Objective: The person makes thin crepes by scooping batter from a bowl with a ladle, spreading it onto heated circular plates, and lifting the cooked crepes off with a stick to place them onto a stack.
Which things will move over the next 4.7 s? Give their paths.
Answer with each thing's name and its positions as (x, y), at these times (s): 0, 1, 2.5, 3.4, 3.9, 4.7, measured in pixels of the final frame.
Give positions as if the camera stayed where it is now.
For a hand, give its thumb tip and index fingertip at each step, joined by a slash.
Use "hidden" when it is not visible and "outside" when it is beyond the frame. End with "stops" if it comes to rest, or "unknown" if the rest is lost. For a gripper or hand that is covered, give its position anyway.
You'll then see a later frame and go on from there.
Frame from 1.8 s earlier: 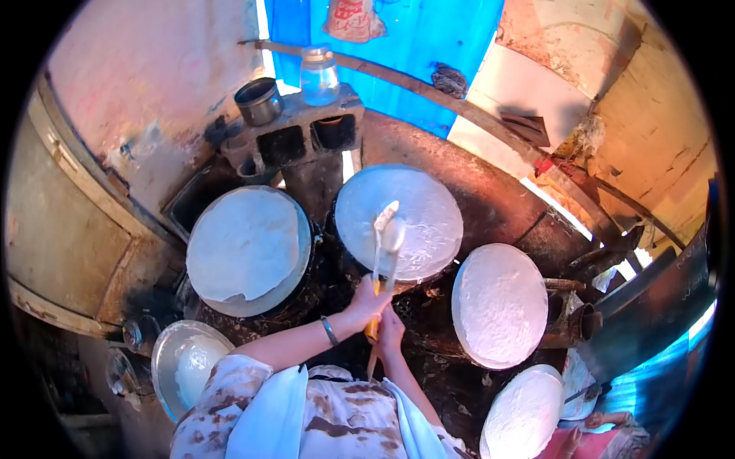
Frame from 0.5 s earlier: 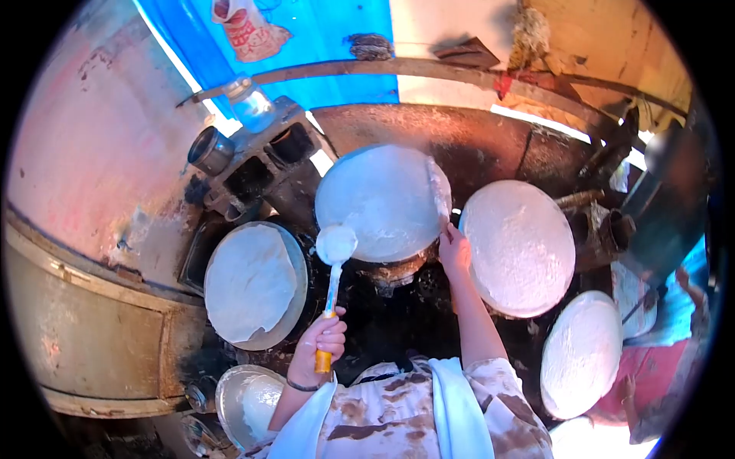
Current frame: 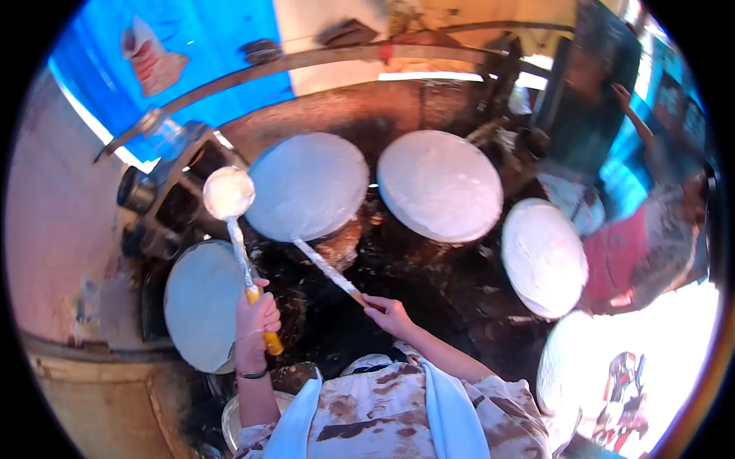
metal ladle with yellow handle: (243, 262) (340, 299) outside (354, 408) (529, 392) (526, 391)
flat wooden spreading stick: (339, 279) (475, 255) (207, 274) (560, 355) (538, 429) outside
thin round crepe: (202, 305) (202, 305) (185, 314) (497, 380) (592, 449) (544, 435)
left hand: (269, 292)/(263, 281) (350, 331)/(354, 315) outside/(241, 456) (358, 422)/(366, 414) (514, 405)/(529, 400) (515, 398)/(529, 396)
right hand: (367, 306)/(366, 290) (477, 264)/(474, 254) (211, 306)/(221, 308) (540, 395)/(537, 396) (613, 445)/(612, 446) outside

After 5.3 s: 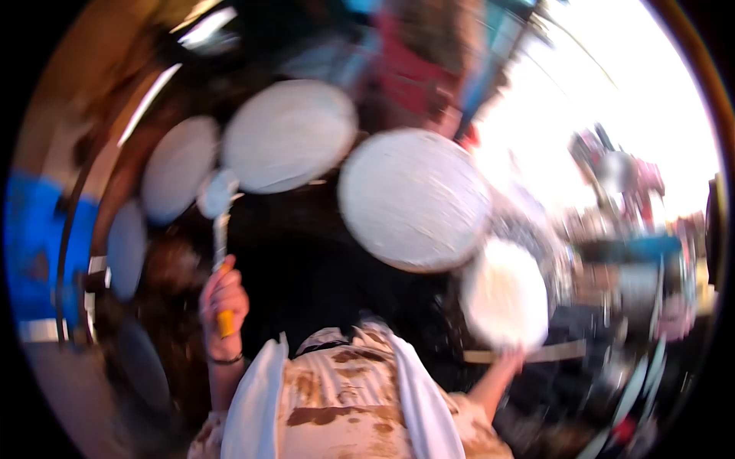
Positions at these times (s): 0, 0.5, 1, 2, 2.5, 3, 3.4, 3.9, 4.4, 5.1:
metal ladle with yellow handle: (220, 250) (166, 342) (259, 411) outside outside (166, 422) (137, 321) (125, 331) (138, 367) (159, 404)
flat wooden spreading stick: (524, 353) (388, 357) (219, 320) (221, 416) (206, 426) (177, 386) (160, 307) (150, 322) (147, 308) (130, 311)
left hand: (237, 255)/(243, 248) (192, 379)/(188, 370) (271, 398)/(275, 403) outside outside (174, 424)/(172, 416) (143, 326)/(139, 323) (138, 341)/(132, 336) (152, 373)/(148, 371) (171, 404)/(170, 403)
right hand: (523, 368)/(514, 365) (476, 230)/(476, 223) (251, 340)/(250, 329) (237, 397)/(229, 398) (223, 410)/(216, 407) (196, 377)/(186, 374) (166, 314)/(165, 308) (148, 319)/(149, 317) (144, 319)/(146, 316) (138, 315)/(139, 314)

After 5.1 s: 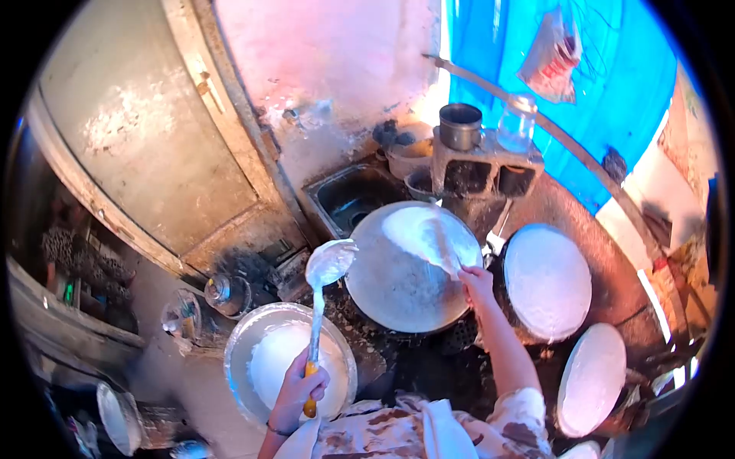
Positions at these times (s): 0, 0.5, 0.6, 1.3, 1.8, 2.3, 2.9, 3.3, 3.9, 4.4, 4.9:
metal ladle with yellow handle: (317, 324) (301, 325) (295, 321) (293, 319) (301, 331) (275, 364) (246, 384) (271, 382) (292, 371) (283, 383) (285, 380)
flat wooden spreading stick: (452, 262) (414, 278) (414, 278) (410, 287) (429, 310) (376, 305) (384, 353) (424, 353) (437, 347) (421, 337) (419, 343)
left hand: (322, 372)/(319, 347) (314, 367)/(314, 344) (310, 370)/(308, 346) (304, 373)/(304, 344) (315, 375)/(314, 347) (281, 400)/(285, 373) (254, 411)/(260, 390) (275, 410)/(282, 390) (296, 399)/(303, 378) (300, 398)/(305, 383) (296, 403)/(301, 384)
right hand: (446, 280)/(445, 277) (438, 294)/(434, 289) (450, 287)/(445, 282) (451, 301)/(444, 296) (476, 308)/(470, 304) (378, 324)/(376, 312) (366, 346)/(364, 353) (409, 354)/(406, 365) (449, 364)/(451, 355) (430, 330)/(423, 341) (427, 330)/(423, 339)

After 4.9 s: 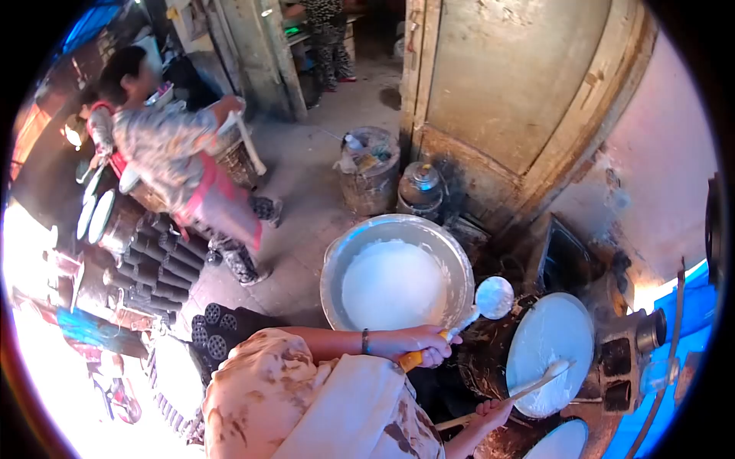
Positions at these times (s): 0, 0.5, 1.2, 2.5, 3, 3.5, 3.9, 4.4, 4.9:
metal ladle with yellow handle: (459, 327) (480, 339) (511, 386) (486, 332) (475, 308) (520, 431) outside outside outside
flat wooden spreading stick: (503, 400) (510, 431) (492, 390) (552, 426) (506, 415) outside outside outside outside
left hand: (446, 350)/(460, 341) (449, 347)/(465, 339) (501, 404)/(502, 396) (472, 339)/(481, 342) (464, 312)/(473, 318) (494, 433)/(502, 435) outside outside outside
right hand: (518, 401)/(507, 402) (524, 413)/(518, 412) (502, 397)/(494, 392) (539, 430)/(544, 428) (486, 424)/(495, 424) outside outside outside outside

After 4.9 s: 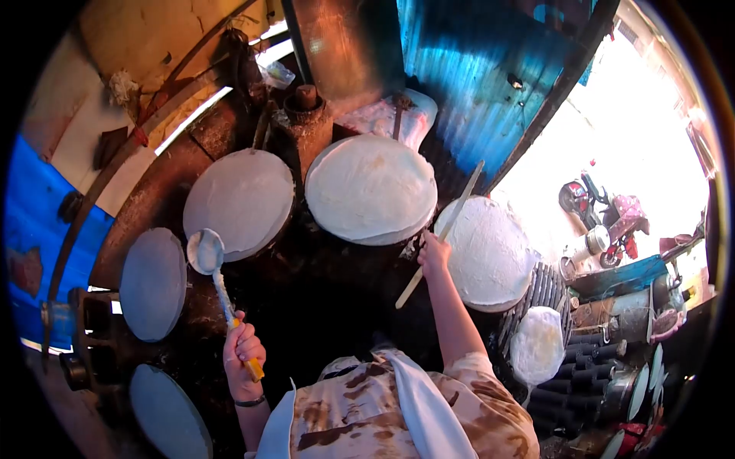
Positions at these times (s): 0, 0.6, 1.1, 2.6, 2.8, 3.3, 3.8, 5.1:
metal ladle with yellow handle: (225, 302) (230, 276) (248, 317) (267, 308) (235, 335) (215, 307) (218, 316) (324, 457)
flat wooden spreading stick: (441, 234) (426, 180) (465, 186) (521, 254) (388, 213) (279, 281) (252, 290) (292, 422)
left hand: (237, 322)/(239, 311) (264, 300)/(254, 291) (262, 330)/(262, 325) (278, 313)/(277, 314) (247, 330)/(246, 342) (230, 299)/(228, 310) (234, 321)/(233, 318) (343, 450)/(339, 449)
right hand: (425, 229)/(426, 232) (412, 190)/(414, 195) (435, 192)/(438, 196) (509, 264)/(511, 262) (399, 233)/(393, 222) (279, 284)/(276, 283) (277, 292)/(270, 288) (307, 414)/(297, 413)

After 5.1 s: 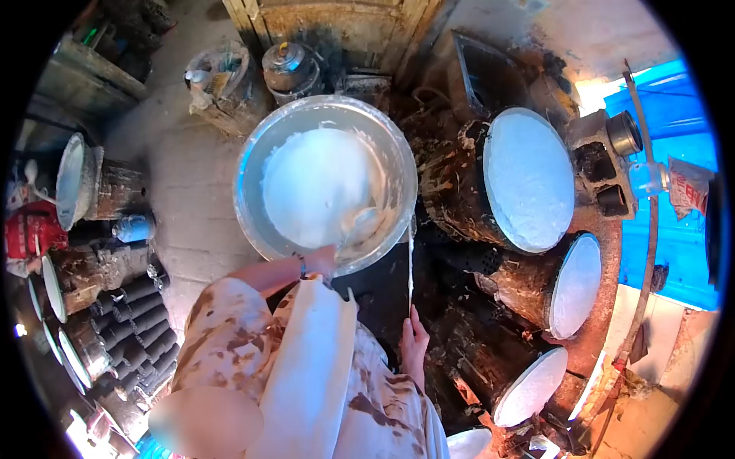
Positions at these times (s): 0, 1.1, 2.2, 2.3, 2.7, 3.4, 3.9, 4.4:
metal ladle with yellow handle: (342, 239) (366, 232) outside outside outside (481, 447) (503, 443) (520, 442)
flat wooden spreading stick: (411, 287) (422, 260) outside outside outside outside outside outside
left hand: (332, 269)/(336, 262) (326, 268)/(341, 256) outside outside outside (474, 436)/(481, 435) (491, 444)/(497, 440) (498, 447)/(505, 443)
right hand: (406, 316)/(413, 303) (407, 300)/(416, 287) outside outside outside outside outside outside

